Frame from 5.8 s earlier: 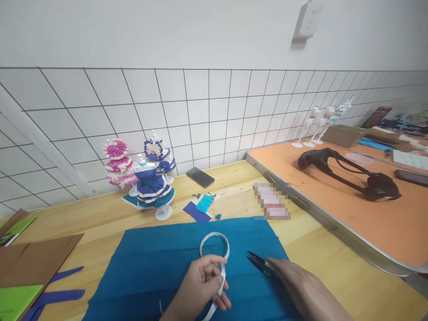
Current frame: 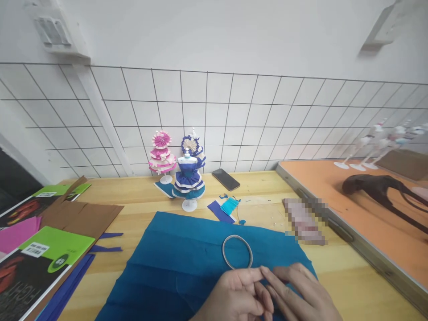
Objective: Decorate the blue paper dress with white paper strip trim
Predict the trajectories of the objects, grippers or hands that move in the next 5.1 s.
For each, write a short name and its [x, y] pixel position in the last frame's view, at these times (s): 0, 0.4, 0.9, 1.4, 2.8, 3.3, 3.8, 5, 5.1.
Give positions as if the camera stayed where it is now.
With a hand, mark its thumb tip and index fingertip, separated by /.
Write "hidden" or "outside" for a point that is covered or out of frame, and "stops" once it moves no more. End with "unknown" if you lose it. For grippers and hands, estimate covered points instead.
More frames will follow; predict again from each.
blue and teal paper dress on mini mannequin: [189, 178] [189, 178] [189, 178] [189, 178] [190, 182] [189, 207] [205, 232] [210, 233] [210, 233]
left hand: [265, 319]/[282, 291] [265, 306]/[273, 287] [261, 301]/[271, 281] [258, 301]/[273, 282] [186, 157]/[176, 146] [186, 168]/[168, 151] [211, 189]/[201, 173] [217, 193]/[211, 176] [217, 193]/[211, 176]

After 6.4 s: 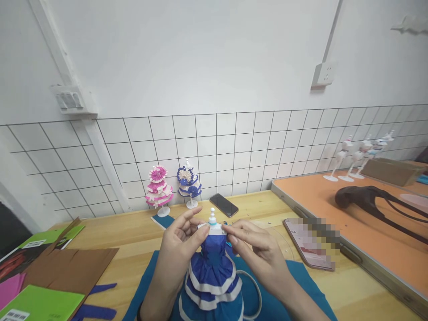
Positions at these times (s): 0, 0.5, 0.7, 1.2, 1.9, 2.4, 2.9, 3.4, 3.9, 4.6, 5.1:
blue and teal paper dress on mini mannequin: [212, 274] [208, 273] [209, 272] [211, 271] [212, 270] [212, 269] [212, 269] [209, 271] [209, 270] [206, 258] [176, 245]
left hand: [209, 224]/[202, 208] [204, 221]/[197, 207] [205, 221]/[198, 207] [204, 223]/[195, 206] [204, 221]/[197, 208] [203, 221]/[195, 207] [210, 227]/[199, 209] [215, 231]/[204, 212] [212, 231]/[204, 213] [205, 221]/[194, 207] [165, 210]/[155, 200]
right hand: [234, 239]/[219, 229] [233, 242]/[218, 231] [236, 241]/[219, 231] [233, 242]/[218, 227] [234, 234]/[217, 227] [234, 241]/[219, 224] [232, 238]/[219, 225] [230, 239]/[221, 231] [231, 237]/[225, 218] [237, 227]/[239, 199] [234, 225]/[235, 209]

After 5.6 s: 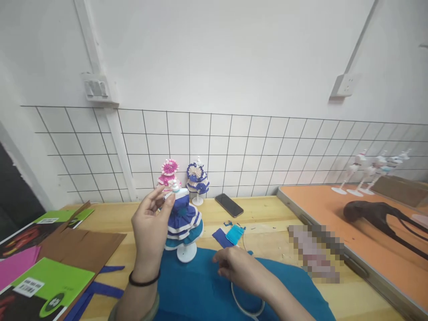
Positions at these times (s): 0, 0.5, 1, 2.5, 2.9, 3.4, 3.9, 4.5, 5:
blue and teal paper dress on mini mannequin: [182, 219] [197, 226] [197, 227] [194, 229] stops
small teal paper piece: hidden hidden hidden [263, 261] [261, 262] [264, 253] [260, 253] [266, 258] [274, 261]
left hand: [174, 197]/[165, 187] [194, 202]/[185, 189] [194, 203]/[189, 189] [267, 264]/[264, 261] [261, 260]/[261, 261] [262, 250]/[262, 264] [269, 258]/[270, 256] [266, 261]/[262, 231] [270, 248]/[273, 266]
right hand: [226, 271]/[215, 267] [227, 278]/[215, 280] [239, 294]/[234, 303] [268, 266]/[265, 267] [265, 260]/[263, 271] [271, 257]/[270, 263] [271, 269]/[260, 258] [270, 262]/[268, 261] [293, 281]/[279, 268]

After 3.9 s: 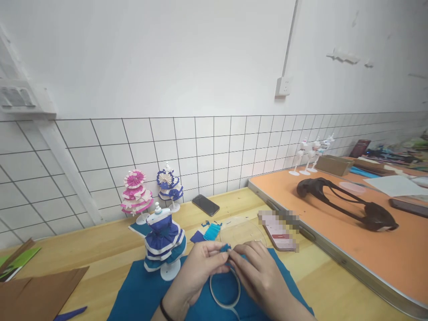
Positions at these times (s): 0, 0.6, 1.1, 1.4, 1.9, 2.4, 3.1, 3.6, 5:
small teal paper piece: [226, 249] [231, 252] [235, 254] [234, 252] [232, 254] [235, 258] [233, 257] stops
left hand: [232, 252]/[234, 249] [230, 255]/[227, 227] [231, 243]/[236, 259] [232, 246]/[233, 257] [227, 240]/[230, 255] [233, 246]/[233, 259] [196, 271]/[198, 279] [228, 268]/[224, 258] [228, 249]/[228, 264]
right hand: [236, 262]/[226, 254] [234, 255]/[233, 255] [251, 268]/[239, 260] [249, 265]/[239, 255] [247, 267]/[236, 259] [245, 270]/[239, 269] [235, 255]/[234, 261] [231, 256]/[230, 261] [237, 255]/[235, 250]

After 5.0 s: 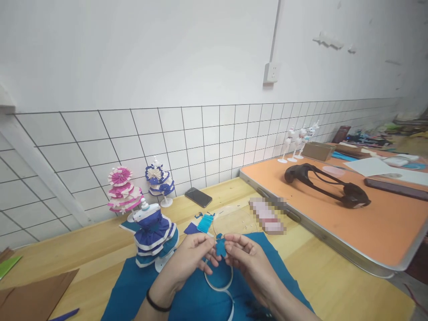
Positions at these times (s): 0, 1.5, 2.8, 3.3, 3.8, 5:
thread snips with yellow-green grip: [257, 309] [267, 292] [238, 268] [238, 267] [237, 266] hidden
small teal paper piece: [221, 247] [215, 242] [225, 263] [225, 263] [225, 262] [212, 236]
left hand: [218, 238]/[219, 252] [223, 245]/[217, 249] [233, 270]/[232, 275] [234, 269]/[233, 274] [233, 267]/[234, 274] [208, 235]/[211, 242]
right hand: [227, 243]/[225, 238] [281, 301]/[265, 287] [244, 276]/[229, 271] [243, 271]/[238, 288] [244, 270]/[240, 288] unknown

